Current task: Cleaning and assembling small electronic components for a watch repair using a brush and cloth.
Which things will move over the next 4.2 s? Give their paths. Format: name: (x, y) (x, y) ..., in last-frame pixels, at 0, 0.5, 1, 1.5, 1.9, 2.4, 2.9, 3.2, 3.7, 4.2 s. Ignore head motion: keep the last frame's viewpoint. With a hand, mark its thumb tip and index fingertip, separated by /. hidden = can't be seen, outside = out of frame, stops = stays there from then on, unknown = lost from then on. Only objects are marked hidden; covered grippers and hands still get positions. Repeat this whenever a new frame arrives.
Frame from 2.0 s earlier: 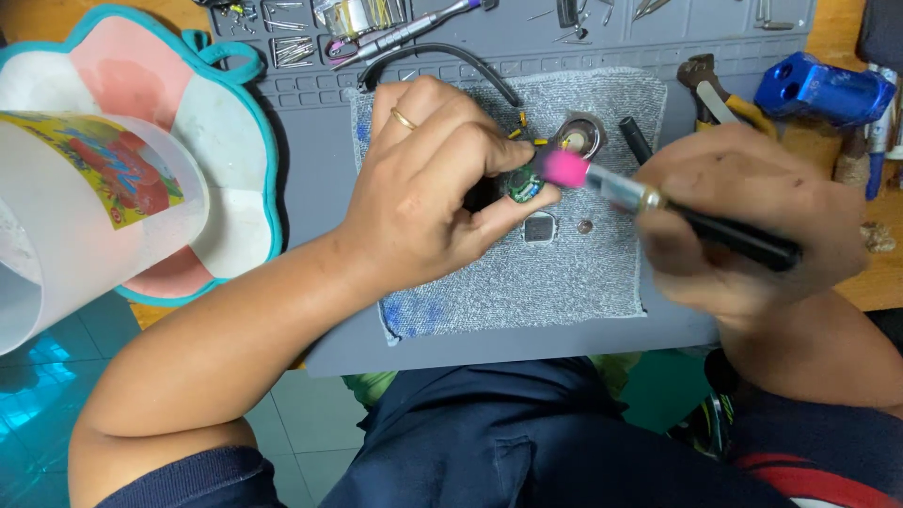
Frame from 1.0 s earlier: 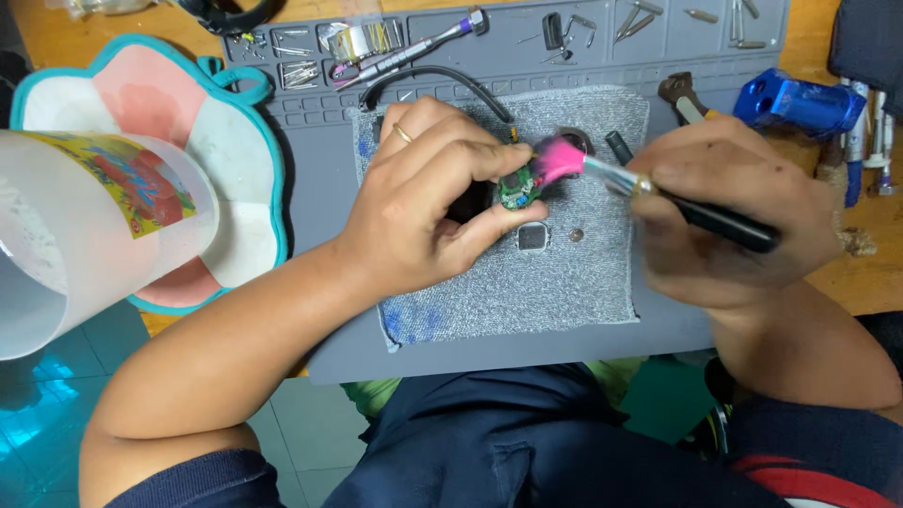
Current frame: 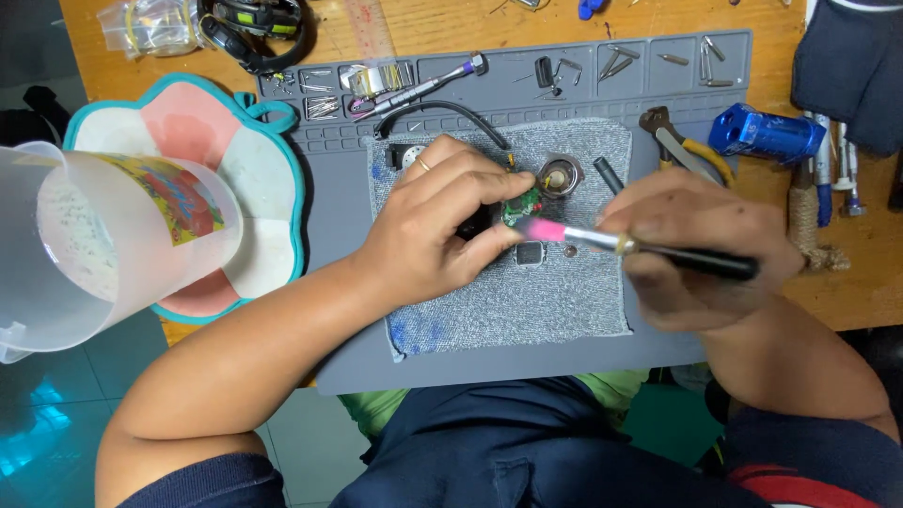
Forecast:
pink-bristled brush with black handle: (635, 247) (609, 271) (612, 253) (580, 254) (541, 247) (561, 263) (579, 253) (579, 246) (582, 269) (574, 285)
round green watch circuit module: (521, 207) (521, 207) (523, 195) (518, 183) (507, 175) (512, 178) (515, 184) (507, 185) (515, 191) (514, 197)
left hand: (526, 230)/(527, 184) (517, 232)/(545, 185) (504, 218)/(553, 178) (498, 201)/(545, 169) (490, 188)/(539, 159) (492, 194)/(542, 160) (494, 202)/(539, 168) (497, 198)/(540, 161) (499, 211)/(544, 173) (504, 233)/(536, 180)
right hand: (614, 254)/(628, 222) (597, 290)/(615, 250) (591, 276)/(607, 241) (566, 279)/(568, 250) (531, 261)/(539, 243) (554, 283)/(562, 269) (561, 270)/(571, 250) (562, 276)/(571, 254) (572, 289)/(585, 261) (556, 306)/(572, 282)

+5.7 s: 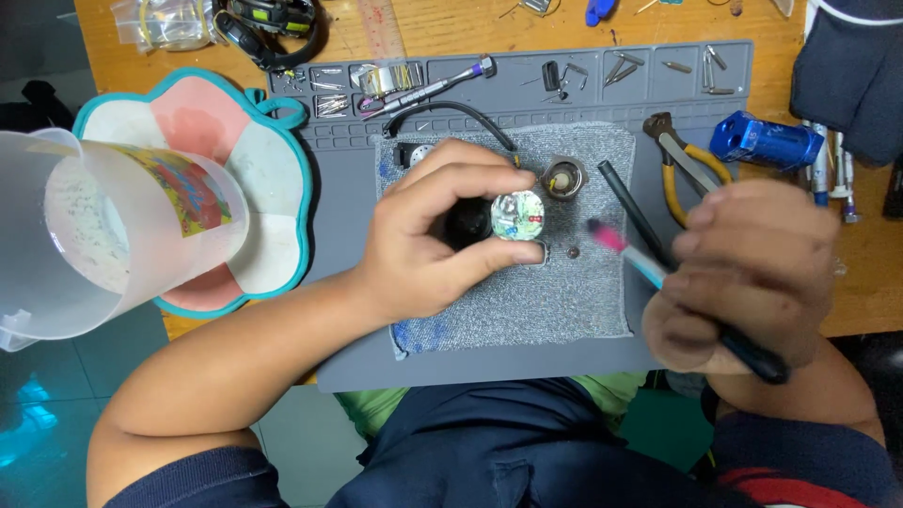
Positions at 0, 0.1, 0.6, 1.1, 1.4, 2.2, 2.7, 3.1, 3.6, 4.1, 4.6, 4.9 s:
pink-bristled brush with black handle: (684, 299) (710, 273) (651, 231) (635, 222) (637, 217) (615, 262) (622, 256) (624, 258) (684, 217) (625, 264) (611, 283) (602, 284)
round green watch circuit module: (518, 216) (524, 230) (540, 232) (548, 227) (550, 225) (545, 230) (539, 225) (539, 229) (604, 184) (572, 226) (555, 242) (558, 249)
left hand: (538, 254)/(527, 186) (549, 263)/(528, 202) (551, 259)/(549, 205) (552, 254)/(539, 204) (546, 243)/(530, 203) (526, 239)/(519, 254) (517, 231)/(510, 245) (519, 231)/(513, 246) (455, 167)/(464, 159) (468, 168)/(475, 161) (471, 170)/(480, 163) (479, 182)/(490, 178)
right hand: (658, 309)/(656, 273) (665, 250)/(644, 229) (567, 247)/(582, 209) (571, 241)/(586, 193) (572, 237)/(587, 191) (545, 265)/(558, 206) (561, 249)/(579, 187) (551, 255)/(563, 199) (599, 200)/(628, 159) (578, 237)/(581, 196) (565, 261)/(561, 219) (556, 264)/(551, 225)

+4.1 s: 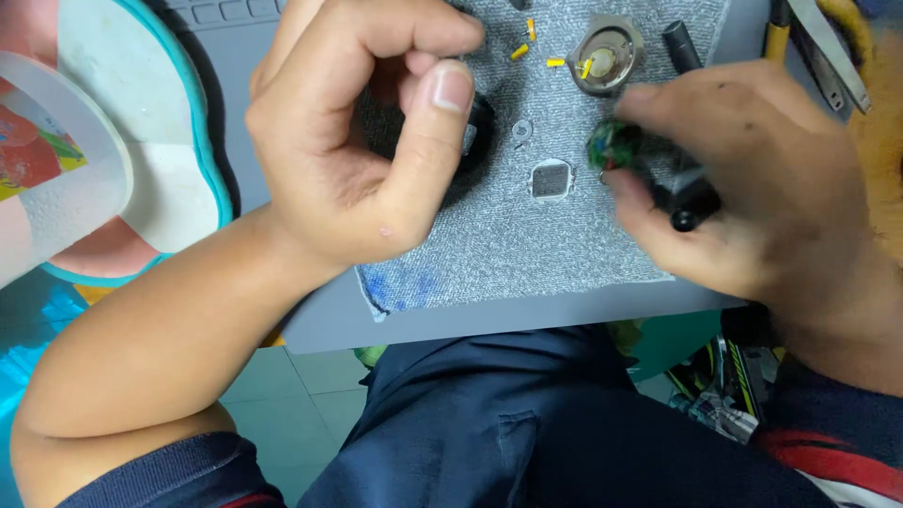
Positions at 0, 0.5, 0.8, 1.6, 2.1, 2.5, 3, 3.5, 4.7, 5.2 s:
pink-bristled brush with black handle: (691, 206) (667, 235) (658, 244) (647, 250) (680, 238) (675, 254) (672, 260) (663, 255) (683, 279) (655, 248)
round green watch circuit module: (614, 145) (586, 172) (592, 186) (580, 197) (607, 174) (597, 183) (591, 188) (590, 188) (584, 206) (585, 187)
left hand: (446, 62)/(459, 46) (448, 71)/(467, 51) (465, 96)/(486, 85) (463, 100)/(483, 93) (474, 121)/(489, 114) (494, 122)/(514, 109) (490, 108)/(511, 103) (493, 118)/(513, 106) (579, 244)/(573, 184) (525, 173)/(545, 114)
right hand: (621, 161)/(636, 97) (598, 197)/(601, 139) (588, 208)/(588, 155) (583, 213)/(577, 175) (608, 195)/(618, 183) (608, 202)/(604, 206) (604, 209)/(596, 206) (606, 206)/(597, 206) (585, 226)/(598, 196) (588, 207)/(600, 162)

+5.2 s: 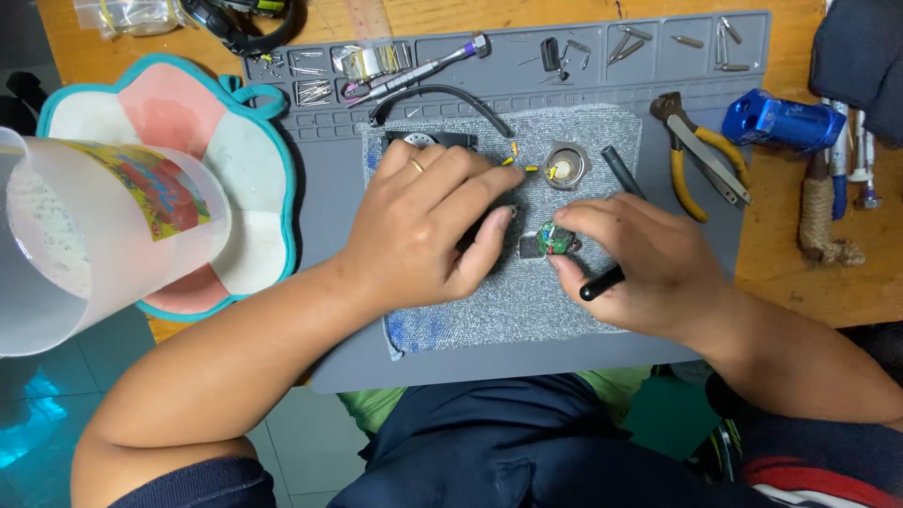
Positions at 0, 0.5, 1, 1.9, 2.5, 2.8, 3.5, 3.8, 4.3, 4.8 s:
pink-bristled brush with black handle: (607, 279) (599, 272) (580, 283) (577, 284) (574, 285) (579, 285) (704, 179) (717, 139) (724, 154) (707, 193)
round green watch circuit module: (555, 238) (550, 236) (532, 249) stops
slim dark precision screwdriver: (624, 175) (624, 175) (624, 175) (624, 175) (624, 175) (624, 175) (624, 175) (624, 175) (640, 207) (719, 148)
left hand: (507, 210)/(519, 179) (479, 177)/(500, 147) (482, 173)/(499, 149) (480, 174)/(499, 156) (485, 175)/(502, 153) (487, 174)/(504, 150) (476, 175)/(495, 139) (478, 180)/(492, 144) (485, 185)/(495, 151) (484, 189)/(499, 155)
right hand: (558, 254)/(561, 217) (555, 254)/(553, 213) (541, 258)/(532, 225) (534, 258)/(531, 222) (534, 256)/(531, 224) (534, 264)/(537, 223) (704, 195)/(708, 148) (708, 146)/(706, 122) (629, 221)/(644, 191) (705, 171)/(709, 147)

